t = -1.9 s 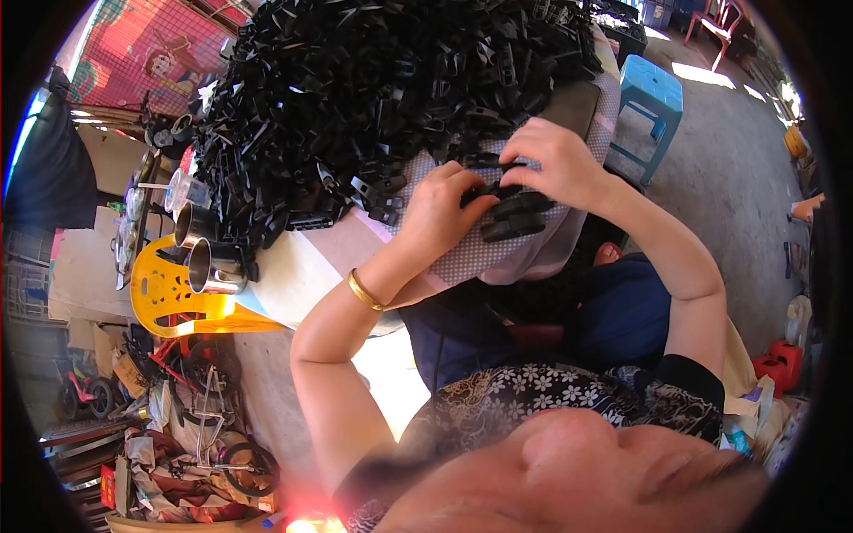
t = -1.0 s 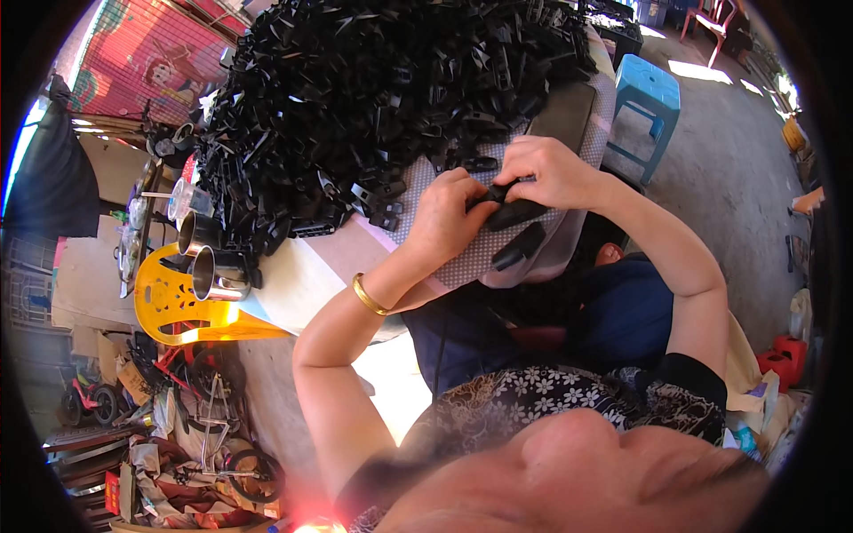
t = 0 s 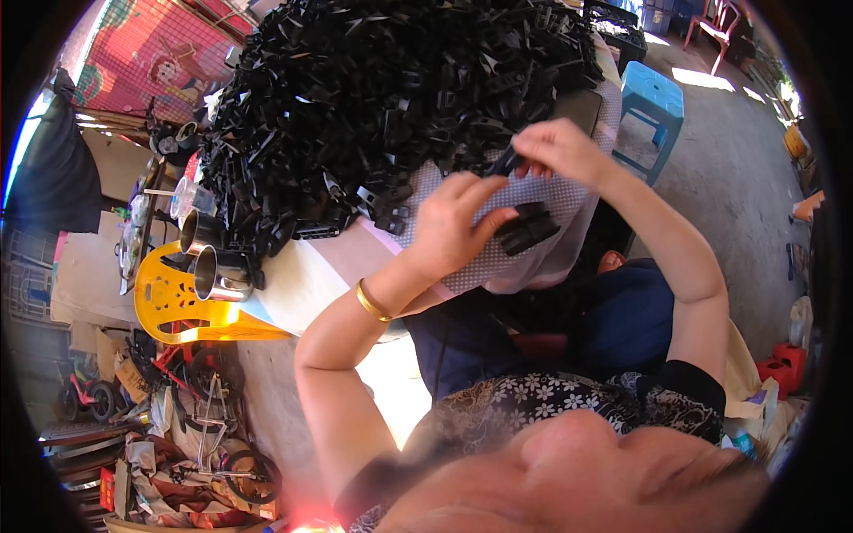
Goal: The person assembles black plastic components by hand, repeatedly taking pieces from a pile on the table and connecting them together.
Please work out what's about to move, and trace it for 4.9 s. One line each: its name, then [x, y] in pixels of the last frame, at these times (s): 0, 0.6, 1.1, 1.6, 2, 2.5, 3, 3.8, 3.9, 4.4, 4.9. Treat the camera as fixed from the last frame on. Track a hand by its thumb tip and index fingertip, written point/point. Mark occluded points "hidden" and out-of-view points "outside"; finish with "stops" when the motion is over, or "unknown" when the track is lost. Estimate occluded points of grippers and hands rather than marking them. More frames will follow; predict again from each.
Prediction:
black plastic clip: [504, 163] [492, 202] [472, 199] [481, 190] [484, 192] [511, 201] stops
black plastic clip: hidden hidden hidden hidden hidden hidden [502, 127] [487, 191] stops
left hand: [510, 224]/[514, 193] [490, 209]/[492, 184] [474, 200]/[476, 175] [474, 201]/[465, 181] [479, 202]/[469, 187] [500, 207]/[494, 196] [487, 180]/[478, 148] [481, 203]/[479, 181] [480, 204]/[479, 181] [482, 199]/[478, 176] [475, 200]/[469, 182]
right hand: [514, 141]/[515, 162] [520, 136]/[511, 126] [515, 195]/[506, 184] [523, 190]/[516, 173] [517, 190]/[510, 174] [526, 97]/[536, 71] [531, 131]/[520, 104] [526, 149]/[511, 131] [522, 167]/[505, 154] [506, 182]/[497, 170] [519, 182]/[510, 168]

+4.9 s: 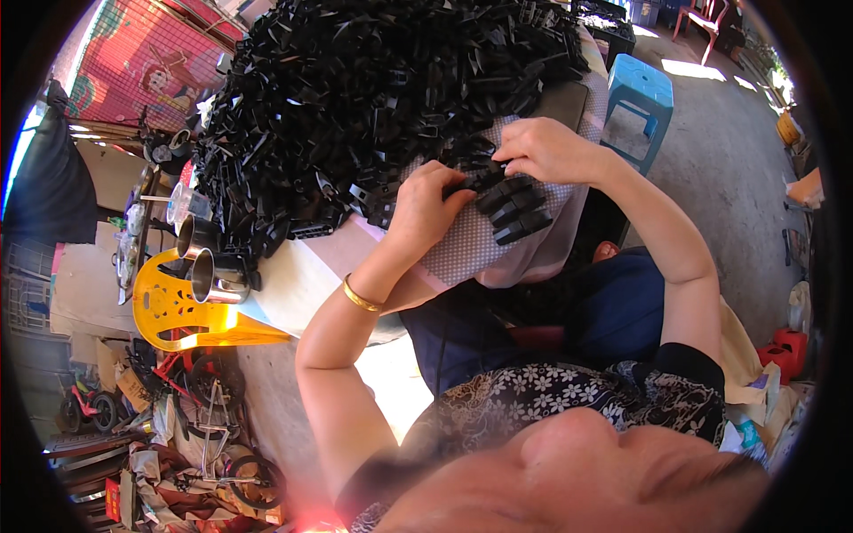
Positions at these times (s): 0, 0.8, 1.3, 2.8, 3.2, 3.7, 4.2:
left hand: [467, 194]/[460, 176] [407, 140]/[395, 114] [395, 137]/[385, 124] [460, 185]/[462, 166] [464, 184]/[461, 164] [478, 191]/[473, 180] [472, 186]/[474, 176]
right hand: [510, 175]/[501, 161] [501, 174]/[492, 162] [488, 153]/[476, 139] [507, 168]/[507, 152] [512, 173]/[505, 156] [503, 186]/[492, 172] [511, 241]/[480, 171]

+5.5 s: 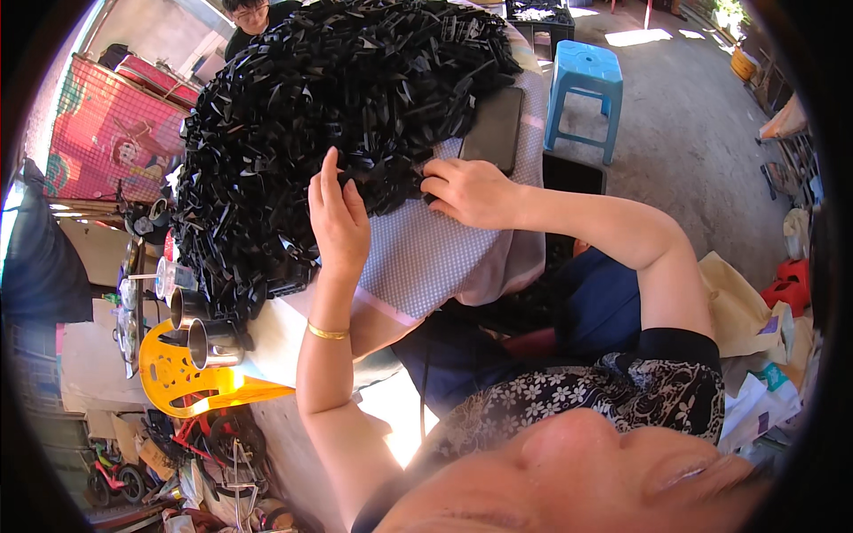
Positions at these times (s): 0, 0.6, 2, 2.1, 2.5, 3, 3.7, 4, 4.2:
black plastic clip: hidden [436, 231] [436, 226] [436, 226] [436, 227] [455, 236] stops
left hand: [350, 182]/[338, 155] [433, 235]/[434, 221] [437, 241]/[432, 220] [435, 239]/[429, 215] [434, 238]/[425, 224] [451, 250]/[443, 227] [432, 227]/[428, 199] [425, 218]/[418, 203] [421, 220]/[414, 209]
right hand: [436, 209]/[427, 189] [448, 204]/[439, 186] [458, 225]/[452, 207] [468, 221]/[458, 204] [464, 225]/[458, 210] [433, 120]/[429, 105] [449, 204]/[449, 200] [458, 189]/[440, 175] [461, 188]/[445, 181]

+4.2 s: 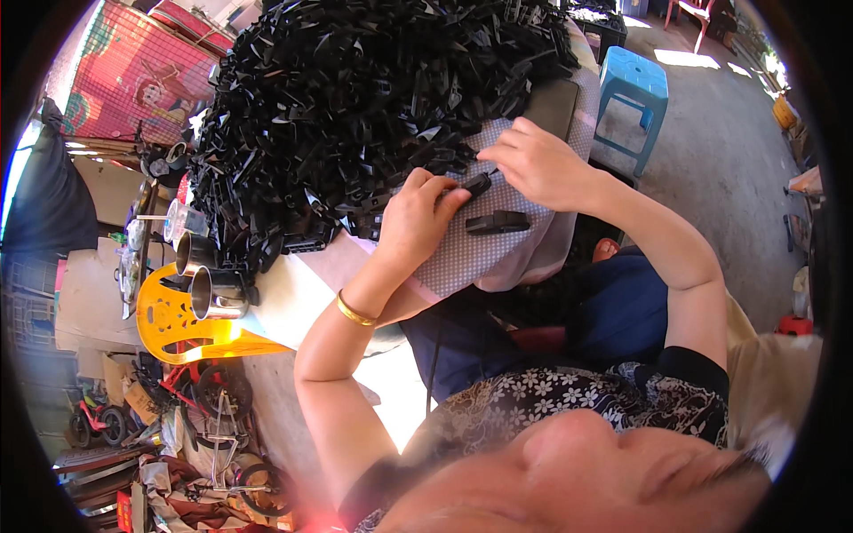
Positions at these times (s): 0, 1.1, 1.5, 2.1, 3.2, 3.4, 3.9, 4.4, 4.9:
black plastic clip: [497, 223] [497, 223] [476, 228] [545, 260] hidden hidden hidden hidden hidden
black plastic clip: [471, 189] [463, 197] [465, 215] hidden hidden hidden hidden hidden hidden
small black plastic clip piece: hidden hidden hidden hidden hidden hidden [498, 221] [497, 197] [504, 195]
left hand: [457, 195]/[451, 183] [459, 211]/[457, 193] [437, 195]/[443, 189] [428, 189]/[421, 158] [337, 145]/[318, 130] [323, 154]/[310, 138] [317, 166]/[313, 157] [352, 143]/[350, 127] [469, 205]/[470, 195]
right hand: [504, 170]/[488, 160] [482, 206]/[487, 195] [477, 254]/[462, 197] [561, 280]/[542, 249] [475, 132]/[471, 125] [489, 112]/[475, 101] [525, 228]/[504, 215] [506, 210]/[496, 191] [512, 203]/[504, 185]

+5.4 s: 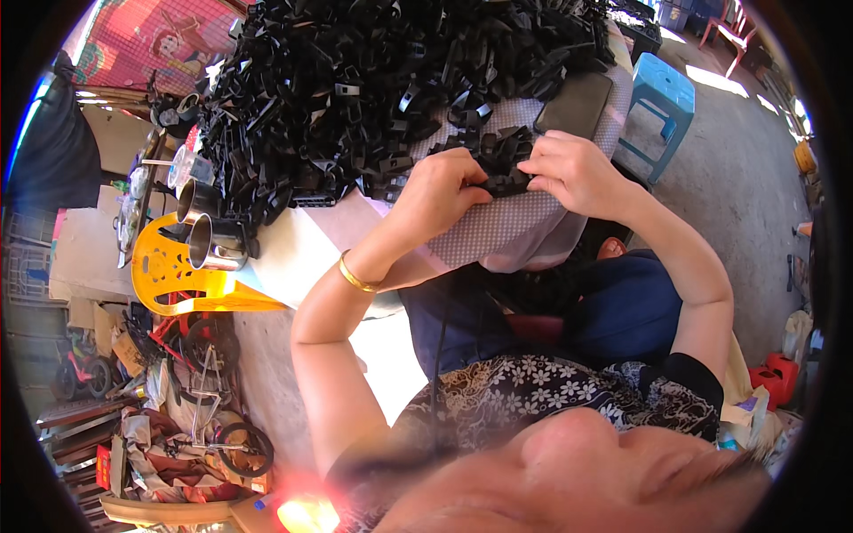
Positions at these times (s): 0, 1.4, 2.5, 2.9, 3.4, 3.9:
small black plastic clip piece: [521, 177] [529, 159] [542, 186] [538, 188] [539, 187] [533, 197]
left hand: [488, 197]/[487, 179] [390, 104]/[382, 78] [511, 229]/[519, 202] [507, 210]/[511, 183] [490, 206]/[500, 176] [498, 215]/[492, 197]
right hand: [533, 189]/[524, 171] [535, 168]/[521, 147] [550, 197]/[535, 176] [549, 201]/[542, 181] [548, 201]/[543, 183] [548, 204]/[540, 189]

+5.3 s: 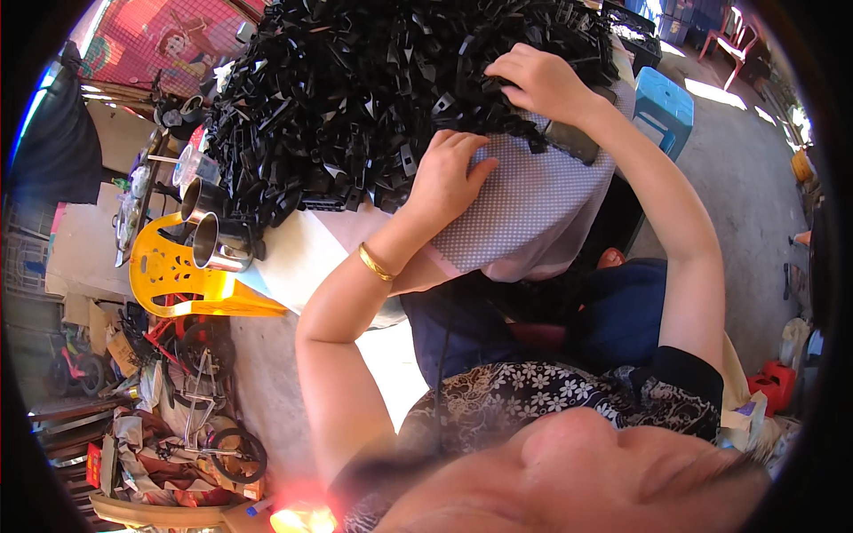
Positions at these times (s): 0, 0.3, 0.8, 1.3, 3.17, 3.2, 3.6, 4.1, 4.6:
black plastic clip: hidden hidden hidden [491, 150] [513, 204] [513, 204] [522, 215] stops
black plastic clip: hidden hidden hidden hidden [495, 166] [495, 166] [495, 166] [504, 180] [499, 185]
left hand: [494, 163]/[485, 137] [484, 154]/[481, 139] [476, 144]/[474, 128] [495, 169]/[489, 128] [502, 218]/[490, 198] [503, 217]/[490, 199] [500, 191]/[492, 172] [499, 206]/[502, 191] [482, 191]/[506, 176]
right hand: [508, 88]/[497, 78] [494, 90]/[477, 78] [491, 80]/[474, 69] [507, 130]/[500, 129] [549, 205]/[539, 189] [549, 206]/[538, 190] [532, 155]/[529, 140] [524, 153]/[520, 144] [519, 182]/[516, 160]

